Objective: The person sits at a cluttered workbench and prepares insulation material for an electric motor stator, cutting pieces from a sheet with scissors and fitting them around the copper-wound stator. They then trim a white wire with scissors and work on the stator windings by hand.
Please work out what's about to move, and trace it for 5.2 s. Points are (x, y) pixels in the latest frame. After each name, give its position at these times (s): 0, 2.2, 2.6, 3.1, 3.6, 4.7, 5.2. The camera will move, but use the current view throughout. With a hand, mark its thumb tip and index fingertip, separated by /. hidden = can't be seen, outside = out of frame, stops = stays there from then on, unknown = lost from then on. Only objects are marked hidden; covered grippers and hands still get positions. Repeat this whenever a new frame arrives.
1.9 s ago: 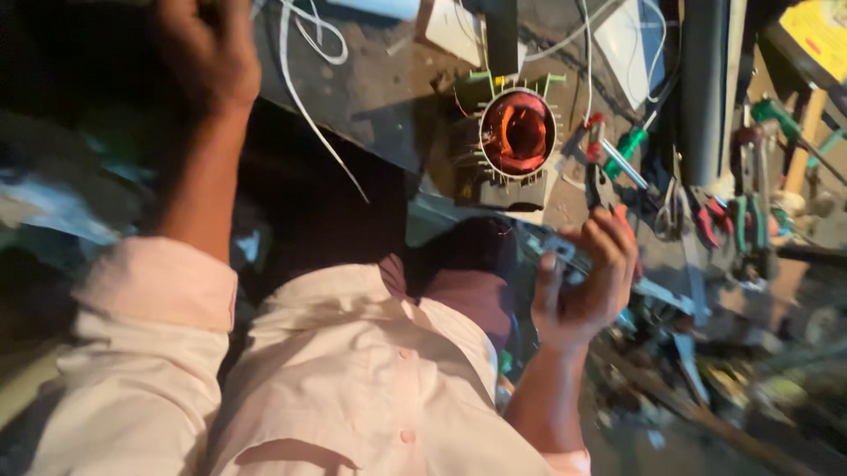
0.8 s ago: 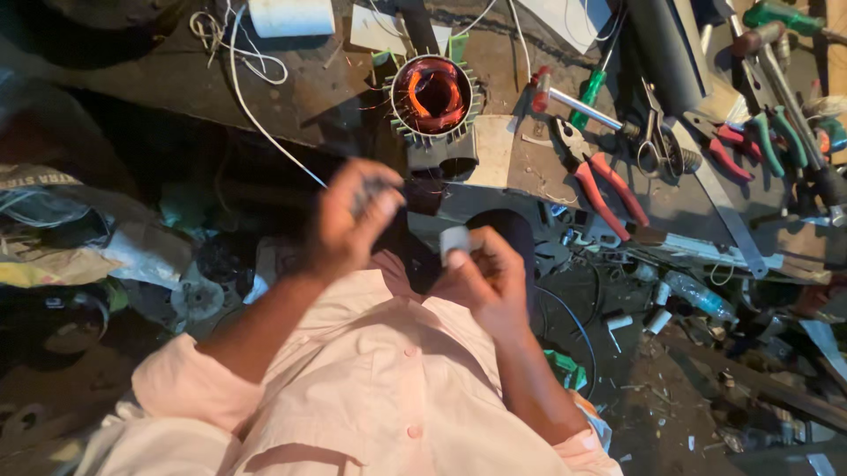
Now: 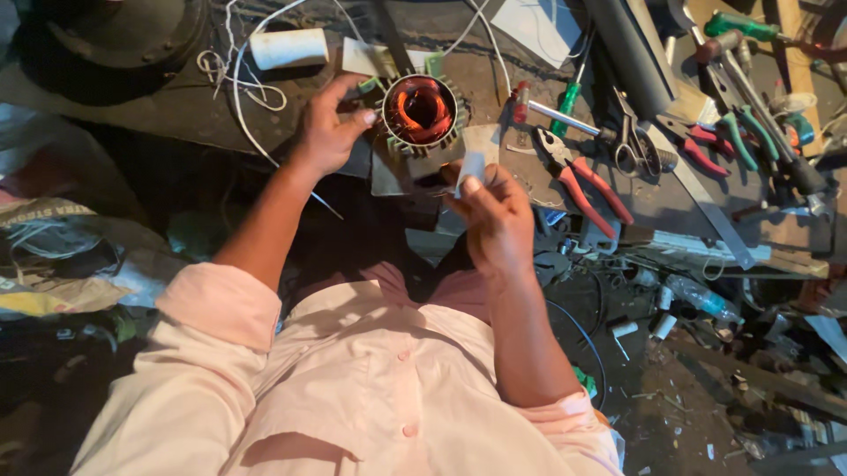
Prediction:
long grey insulation strip: hidden hidden (430, 261) (448, 259) (451, 247) (480, 258) (478, 258)
small grey insulation piece: (471, 172) (488, 272) (471, 257) hidden hidden (438, 267) (436, 267)
right hand: (475, 184)/(473, 177) (488, 285)/(488, 283) (472, 268)/(473, 270) (471, 274)/(487, 263) (472, 264)/(501, 254) (460, 267)/(462, 265) (459, 270)/(461, 264)

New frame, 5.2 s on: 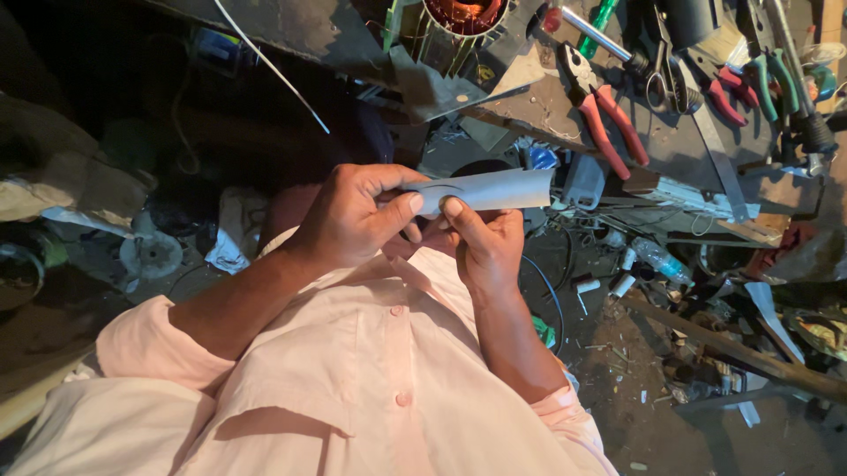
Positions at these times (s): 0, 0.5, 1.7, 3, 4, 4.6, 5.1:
large metal scissors: (662, 63) (662, 63) (636, 94) (417, 164) (401, 166) (368, 11) outside
long grey insulation strip: (476, 193) (473, 177) (320, 36) (346, 67) (379, 87) outside outside
left hand: (420, 202)/(437, 193) (402, 190)/(413, 189) (299, 70)/(312, 70) (346, 106)/(360, 102) (368, 123)/(380, 119) outside (348, 76)/(347, 88)
right hand: (453, 205)/(454, 200) (461, 209)/(466, 188) (566, 178)/(571, 171) (447, 256)/(421, 221) (432, 261)/(409, 223) (385, 111)/(385, 104) (390, 107)/(408, 91)

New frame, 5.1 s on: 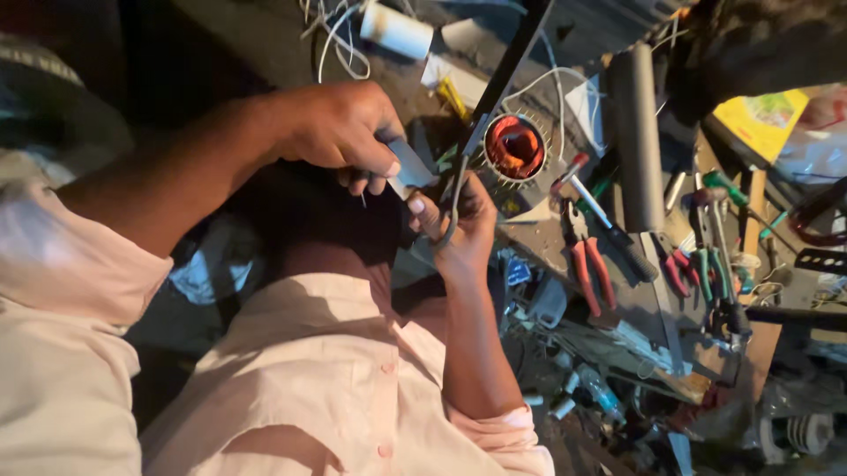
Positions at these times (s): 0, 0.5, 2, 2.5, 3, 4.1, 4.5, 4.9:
large metal scissors: (476, 130) (526, 166) (422, 233) (426, 231) (425, 169) (643, 243) (627, 238) (627, 238)
small grey insulation piece: hidden (453, 187) hidden hidden hidden hidden hidden (435, 283)
trimmed grey insulation piece: (410, 164) (431, 196) (426, 164) (424, 165) (418, 77) (396, 234) (410, 234) (414, 268)
left hand: (391, 169)/(385, 176) (423, 214)/(419, 214) (419, 175)/(418, 172) (414, 171)/(414, 182) (410, 91)/(406, 104) (390, 237)/(391, 246) (406, 238)/(410, 235) (413, 254)/(425, 249)
right hand: (416, 201)/(432, 193) (434, 223)/(456, 207) (395, 319)/(383, 272) (397, 315)/(402, 282) (402, 249)/(410, 235) (613, 276)/(633, 279) (564, 281)/(579, 262) (442, 285)/(447, 277)

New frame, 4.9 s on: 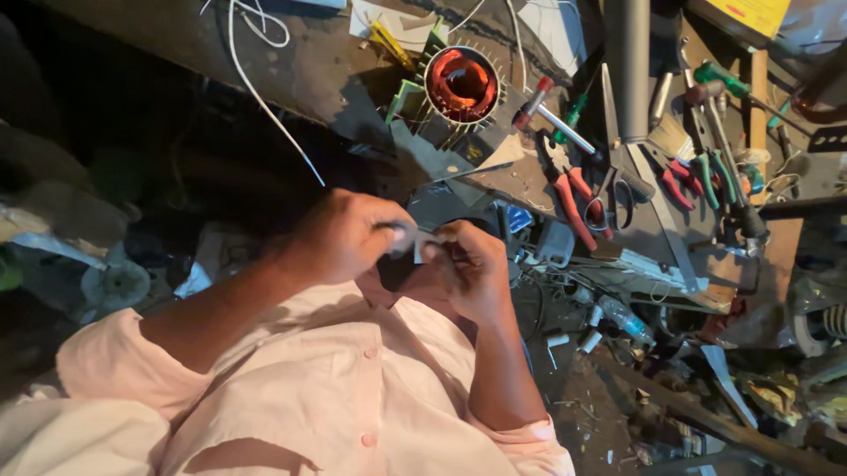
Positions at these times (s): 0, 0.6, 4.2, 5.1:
copper-wound motor stator: (462, 85) (462, 85) (462, 85) (443, 92)
small grey insulation piece: (426, 246) (473, 186) (387, 244) (386, 244)
trimmed grey insulation piece: (398, 237) (360, 100) hidden hidden
left hand: (394, 222)/(406, 215) (385, 87)/(396, 71) (465, 62)/(464, 29) (414, 95)/(459, 64)
right hand: (434, 247)/(437, 238) (479, 197)/(487, 186) (387, 237)/(383, 235) (387, 240)/(383, 237)

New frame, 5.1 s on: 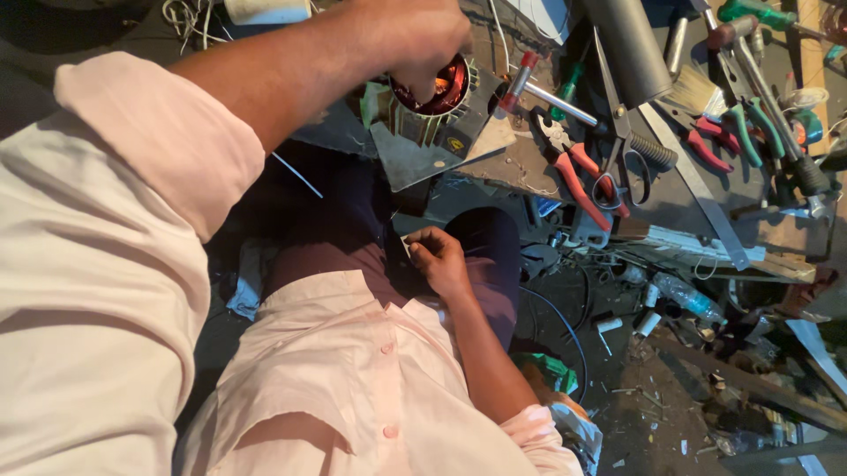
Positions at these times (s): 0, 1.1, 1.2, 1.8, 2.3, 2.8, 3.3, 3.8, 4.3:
copper-wound motor stator: (431, 85) (427, 76) (427, 76) (427, 76) (427, 76) (427, 76) (415, 88) (410, 99) (427, 76)
small grey insulation piece: (408, 243) (440, 125) (430, 126) (410, 136) (382, 134) (365, 130) (358, 141) hidden hidden
left hand: (410, 92)/(454, 51) (393, 169)/(391, 156) (394, 154)/(395, 141) (402, 147)/(399, 135) (378, 123)/(373, 121) (362, 118)/(358, 115) (360, 114)/(346, 103) (368, 115)/(352, 91) (359, 81)/(358, 74)
right hand: (408, 239)/(404, 237) (451, 138)/(453, 128) (442, 142)/(444, 131) (407, 162)/(412, 137) (383, 163)/(386, 129) (359, 161)/(371, 124) (349, 171)/(367, 140) (363, 239)/(377, 207) (389, 249)/(403, 213)

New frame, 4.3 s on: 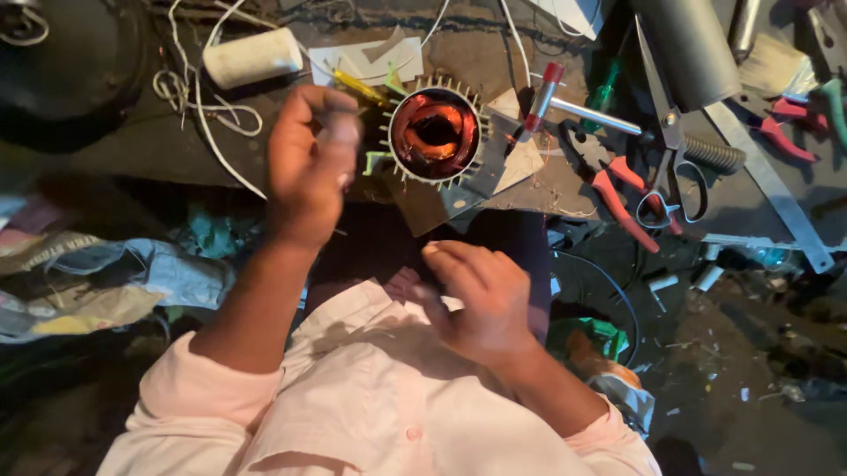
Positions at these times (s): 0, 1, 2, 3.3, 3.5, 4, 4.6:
copper-wound motor stator: (434, 134) (434, 134) (434, 134) (461, 126) (466, 127) (465, 124) (458, 122)
trimmed grey insulation piece: (341, 130) (461, 245) (386, 219) (485, 149) (489, 150) (484, 150) hidden
left hand: (365, 127)/(364, 105) (447, 266)/(458, 258) (396, 217)/(392, 208) (473, 155)/(474, 140) (472, 149)/(479, 136) (464, 141)/(478, 131) (478, 134)/(473, 131)
right hand: (420, 285)/(430, 253) (482, 253)/(477, 251) (525, 164)/(524, 142) (573, 64)/(577, 70) (575, 69)/(573, 71) (562, 77)/(560, 77) (533, 94)/(535, 101)

